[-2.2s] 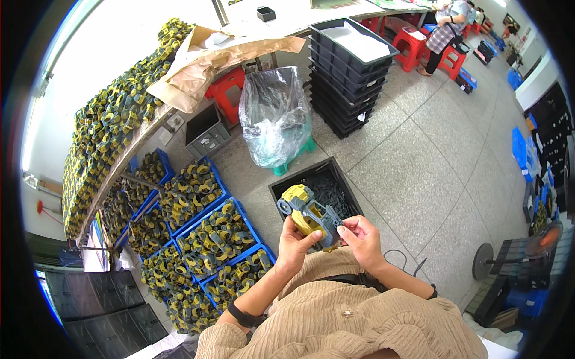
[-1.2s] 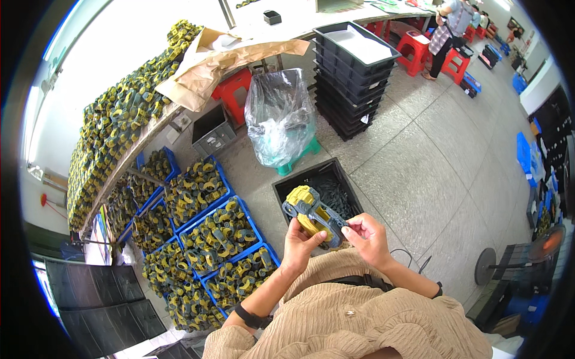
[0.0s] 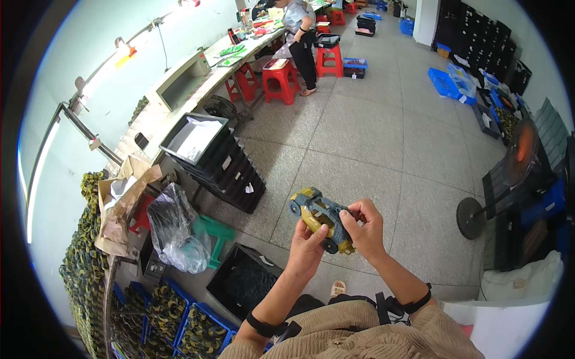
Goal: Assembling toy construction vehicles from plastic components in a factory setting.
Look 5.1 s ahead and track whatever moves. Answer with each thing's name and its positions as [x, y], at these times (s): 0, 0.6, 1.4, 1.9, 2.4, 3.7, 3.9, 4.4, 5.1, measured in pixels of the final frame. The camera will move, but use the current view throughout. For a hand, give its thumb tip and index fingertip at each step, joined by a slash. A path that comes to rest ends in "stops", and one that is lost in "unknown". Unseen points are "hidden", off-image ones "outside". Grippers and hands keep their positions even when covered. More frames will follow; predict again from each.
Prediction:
yellow and grey toy truck body: [321, 220] [325, 140] [310, 66] [297, 52] [278, 42] [267, 40] [262, 39] stops
small dark grey plastic arm piece: [340, 209] [337, 128] [316, 59] [303, 45] [285, 33] [270, 33] [266, 32] stops
left hand: [323, 227]/[318, 212] [325, 144]/[323, 136] [310, 70]/[307, 68] [297, 55]/[295, 54] [278, 43]/[277, 43] [267, 40]/[266, 40] [263, 39]/[262, 40] stops
right hand: [343, 215]/[349, 216] [340, 132]/[346, 133] [319, 59]/[322, 61] [305, 46]/[307, 47] [290, 33]/[289, 35] [274, 32]/[273, 33] [268, 32]/[269, 32] stops

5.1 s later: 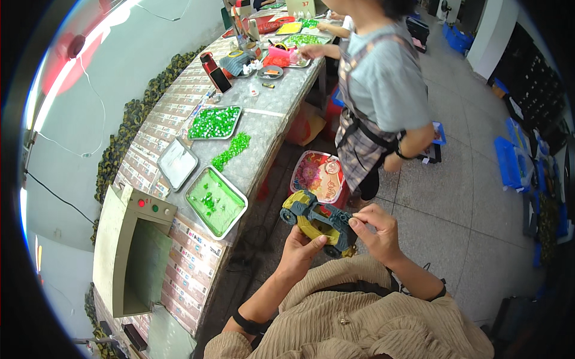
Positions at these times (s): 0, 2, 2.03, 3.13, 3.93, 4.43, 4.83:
yellow and grey toy truck body: [317, 223] [320, 263] [320, 262] [323, 254] [324, 260] [323, 265] [323, 267]
small dark grey plastic arm piece: [339, 215] [332, 251] [332, 250] [335, 243] [334, 246] [332, 252] [333, 254]
left hand: [323, 236]/[318, 221] [322, 271]/[321, 256] [322, 271]/[321, 256] [324, 263]/[325, 247] [324, 267]/[324, 252] [321, 272]/[322, 258] [323, 275]/[323, 260]
right hand: [353, 222]/[354, 218] [343, 255]/[349, 257] [343, 254]/[349, 257] [346, 248]/[353, 252] [345, 251]/[351, 254] [341, 256]/[347, 259] [341, 258]/[348, 261]

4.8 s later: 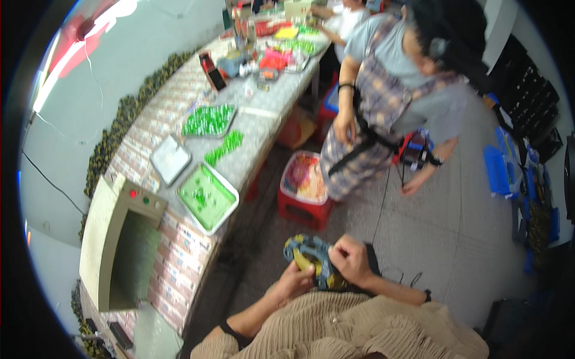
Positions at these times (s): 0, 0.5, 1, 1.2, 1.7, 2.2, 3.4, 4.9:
yellow and grey toy truck body: [314, 260] [314, 265] [312, 261] [310, 258] [312, 258] [312, 261] [312, 259] [293, 320]
small dark grey plastic arm piece: [323, 246] [324, 250] [326, 248] [327, 246] [333, 253] [332, 254] [326, 249] [308, 322]
left hand: [313, 268]/[313, 254] [316, 271]/[315, 258] [317, 268]/[315, 255] [316, 268]/[312, 255] [319, 275]/[314, 258] [320, 276]/[314, 258] [316, 269]/[314, 254] [306, 339]/[302, 332]
right hand: [332, 250]/[339, 253] [335, 254]/[341, 258] [338, 252]/[343, 256] [339, 253]/[345, 255] [342, 260]/[351, 258] [339, 262]/[351, 261] [332, 254]/[343, 258] [307, 333]/[318, 336]

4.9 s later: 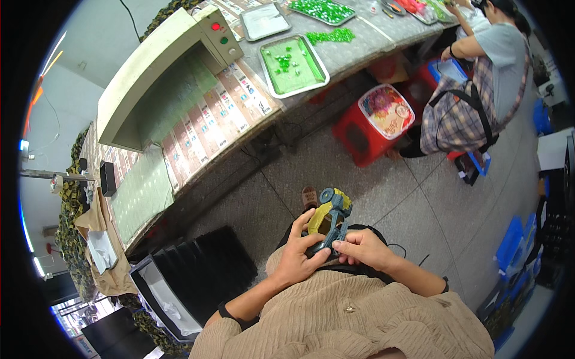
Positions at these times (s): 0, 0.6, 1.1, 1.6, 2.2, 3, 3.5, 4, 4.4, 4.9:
yellow and grey toy truck body: [327, 223] [323, 281] [272, 319] [259, 334] [271, 332] [290, 320] [292, 306] [290, 311] [289, 324] [288, 335]
small dark grey plastic arm piece: [342, 232] [334, 286] hidden hidden hidden hidden hidden hidden hidden hidden
left hand: [328, 252]/[327, 241] [332, 307]/[322, 293] [282, 338]/[276, 324] [263, 347]/[265, 330] [276, 340]/[282, 323] [287, 316]/[296, 305] [287, 302]/[295, 292] [286, 301]/[295, 296] [283, 304]/[295, 306] [280, 324]/[293, 318]
right hand: [335, 245]/[340, 255] [329, 300]/[338, 289] [286, 331]/[276, 328] [271, 338]/[263, 334] [285, 334]/[280, 332] [298, 317]/[290, 315] [292, 311]/[288, 307] [297, 305]/[291, 303] [295, 324]/[292, 320] [295, 332]/[291, 326]

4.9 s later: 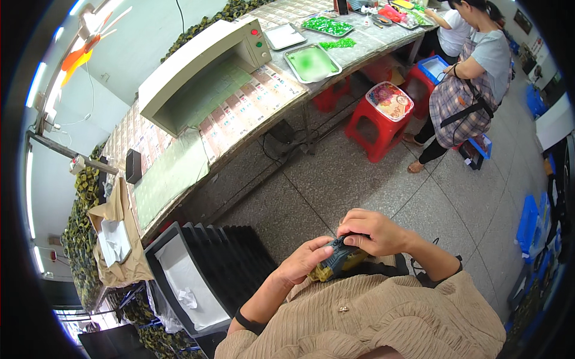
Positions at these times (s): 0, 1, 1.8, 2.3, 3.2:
yellow and grey toy truck body: [338, 258] [336, 247] [345, 247] [344, 249] [336, 255]
left hand: [329, 244]/[340, 244] [336, 244]/[345, 237] [347, 241]/[354, 237] [343, 241]/[351, 238] [325, 232]/[340, 237]
right hand: [347, 243]/[343, 235] [353, 233]/[349, 227] [362, 233]/[353, 229] [358, 233]/[349, 230] [346, 236]/[331, 237]

